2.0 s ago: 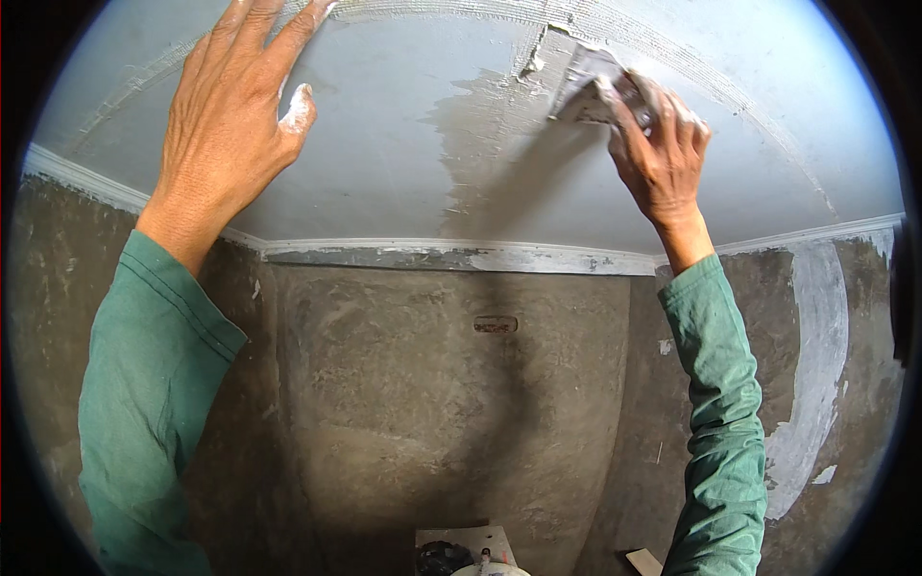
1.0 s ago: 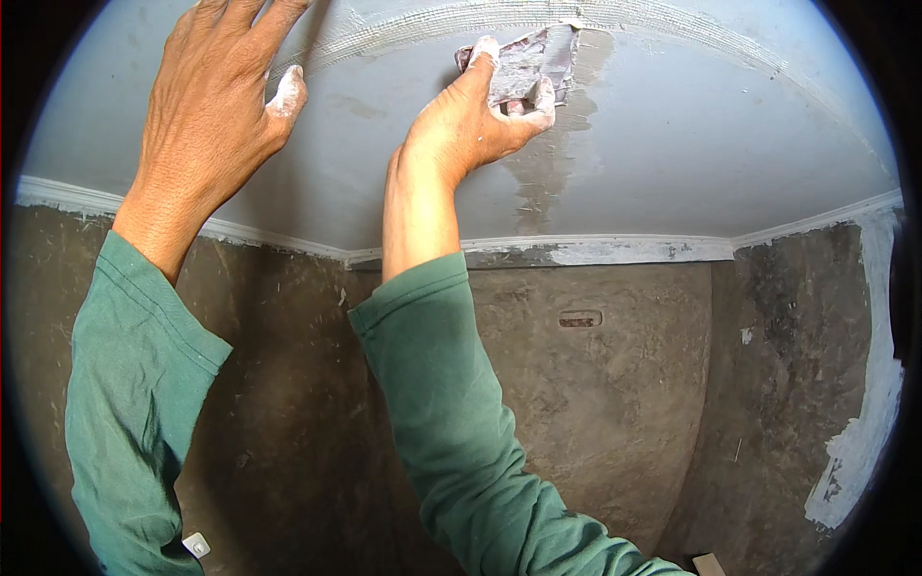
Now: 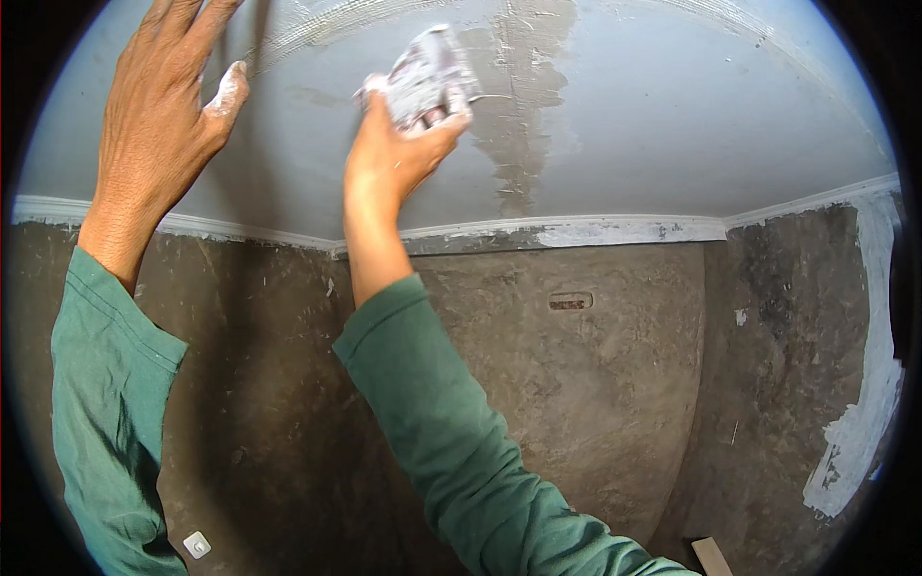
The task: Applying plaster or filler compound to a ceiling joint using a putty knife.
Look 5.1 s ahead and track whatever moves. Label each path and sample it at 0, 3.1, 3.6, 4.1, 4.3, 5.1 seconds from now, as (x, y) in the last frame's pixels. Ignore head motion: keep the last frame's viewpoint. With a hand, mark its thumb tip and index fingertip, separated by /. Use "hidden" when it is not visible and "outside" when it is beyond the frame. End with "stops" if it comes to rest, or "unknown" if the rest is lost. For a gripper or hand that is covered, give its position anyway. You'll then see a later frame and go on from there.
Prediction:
wide plaster-covered putty knife: (425, 82) (479, 116) (355, 254) (553, 503) (574, 540) outside
right hand: (388, 93)/(464, 106) (446, 117)/(493, 127) (341, 283)/(371, 247) (559, 509)/(555, 507) (584, 548)/(583, 536) outside/(562, 575)

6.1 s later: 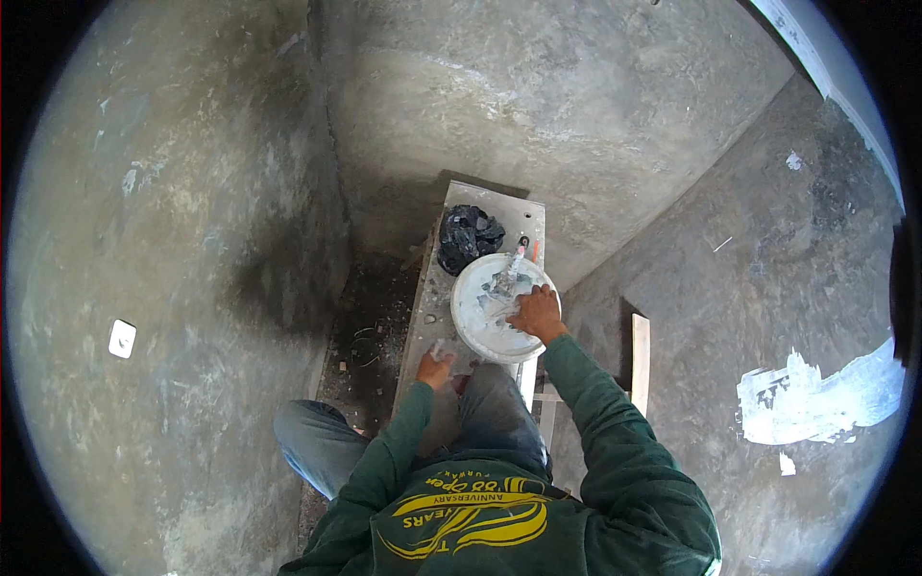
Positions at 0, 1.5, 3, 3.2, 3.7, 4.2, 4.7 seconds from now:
wide plaster-covered putty knife: (507, 310) (505, 315) (509, 280) (518, 265) (557, 204) hidden hidden
left hand: (451, 354)/(442, 338) (433, 358)/(427, 353) (504, 293)/(502, 292) (513, 281)/(511, 281) (547, 238)/(542, 226) (433, 149)/(404, 96) unknown
right hand: (509, 320)/(522, 301) (516, 325)/(520, 321) (509, 327)/(526, 291) (512, 308)/(534, 274) (543, 248)/(575, 207) unknown

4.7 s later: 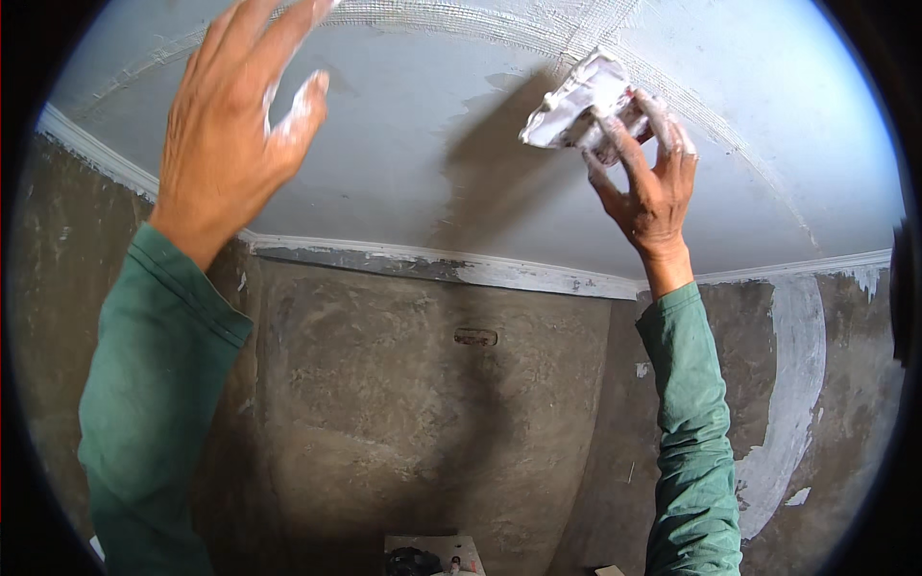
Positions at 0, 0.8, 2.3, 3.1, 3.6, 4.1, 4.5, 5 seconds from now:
wide plaster-covered putty knife: (583, 108) (603, 75) (512, 112) (458, 79) (484, 72) (476, 57) (476, 117) (346, 163)
left hand: (296, 72)/outside (239, 139)/(279, 48) (160, 312)/(155, 249) (149, 390)/(135, 336) (158, 415)/(144, 363) (176, 434)/(161, 386) (177, 457)/(159, 409) (189, 417)/(171, 378)
right hand: (597, 158)/(600, 119) (625, 122)/(617, 85) (484, 92)/(522, 125) (416, 60)/(467, 90) (403, 100)/(459, 126) (405, 112)/(462, 138) (440, 99)/(481, 134) (311, 184)/(372, 179)

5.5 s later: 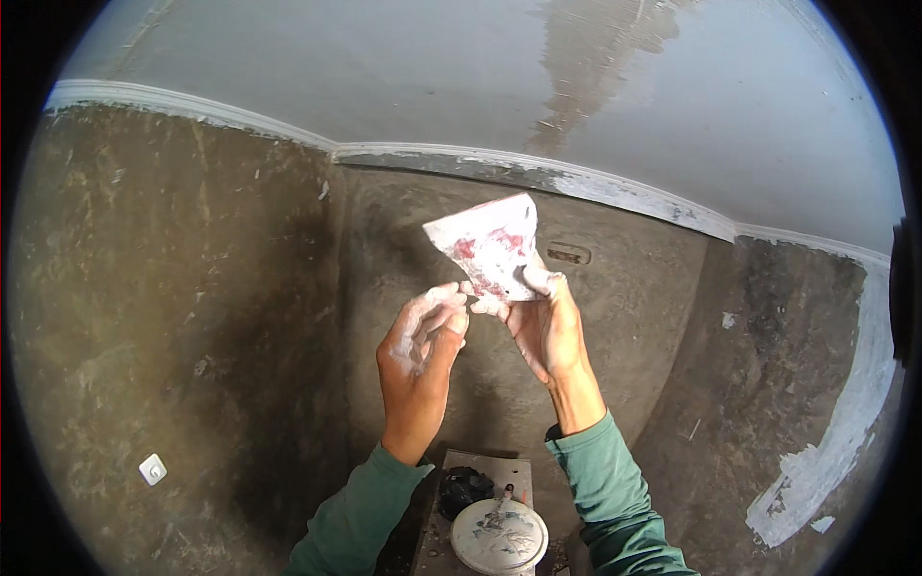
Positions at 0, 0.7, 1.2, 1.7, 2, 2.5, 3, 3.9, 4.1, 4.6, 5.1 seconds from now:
wide plaster-covered putty knife: (493, 249) (685, 103) (695, 19) (758, 67) (688, 21) (691, 39) (708, 44) (739, 40) (724, 19) outside (594, 324)
left hand: (452, 315)/(452, 289) (444, 390)/(443, 369) (438, 397)/(434, 375) (433, 412)/(432, 393) (432, 414)/(431, 396) (426, 424)/(423, 406) (427, 429)/(425, 411) (429, 433)/(432, 415) (431, 433)/(433, 415) (431, 438)/(434, 419) (493, 447)/(496, 427)
right hand: (528, 268)/(497, 242) (712, 134)/(705, 116) (719, 47)/(716, 35) (776, 97)/(774, 88) (720, 54)/(718, 43) (721, 71)/(720, 62) (739, 81)/(740, 67) (764, 75)/(764, 66) (757, 54)/(755, 46) (755, 29)/(753, 24) (605, 359)/(604, 340)

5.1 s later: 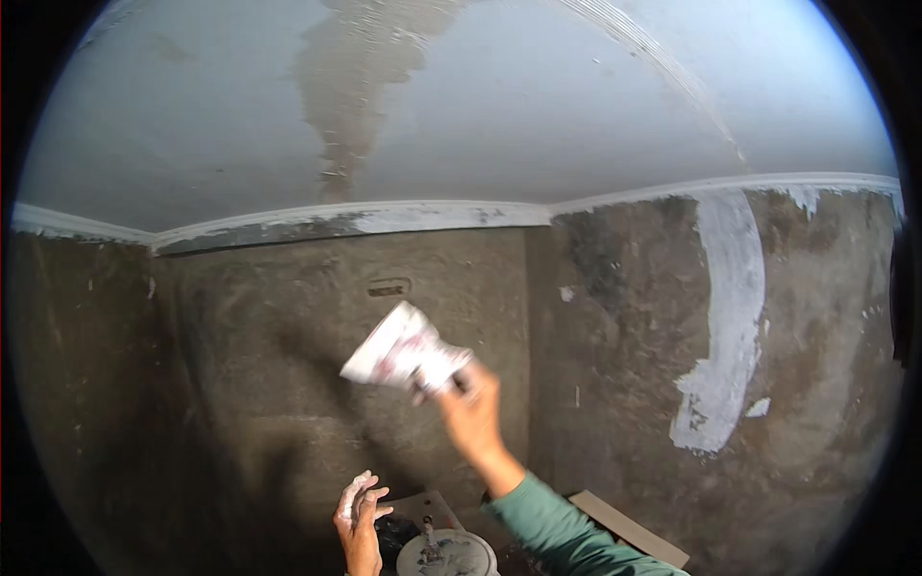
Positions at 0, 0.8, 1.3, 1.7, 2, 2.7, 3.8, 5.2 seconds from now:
wide plaster-covered putty knife: (406, 354) (382, 514) (402, 525) (419, 532) (430, 540) (457, 561) (471, 566) (469, 560)
left hand: (370, 493)/(369, 475) (382, 518)/(382, 514) (404, 532)/(394, 530) (422, 540)/(413, 532) (429, 547)/(431, 546) outside outside outside
right hand: (429, 381)/(421, 365) (399, 532)/(392, 513) (414, 539)/(405, 522) (428, 550)/(418, 531) (443, 552)/(433, 540) (459, 558)/(469, 549) (456, 554)/(470, 560) (460, 556)/(476, 555)

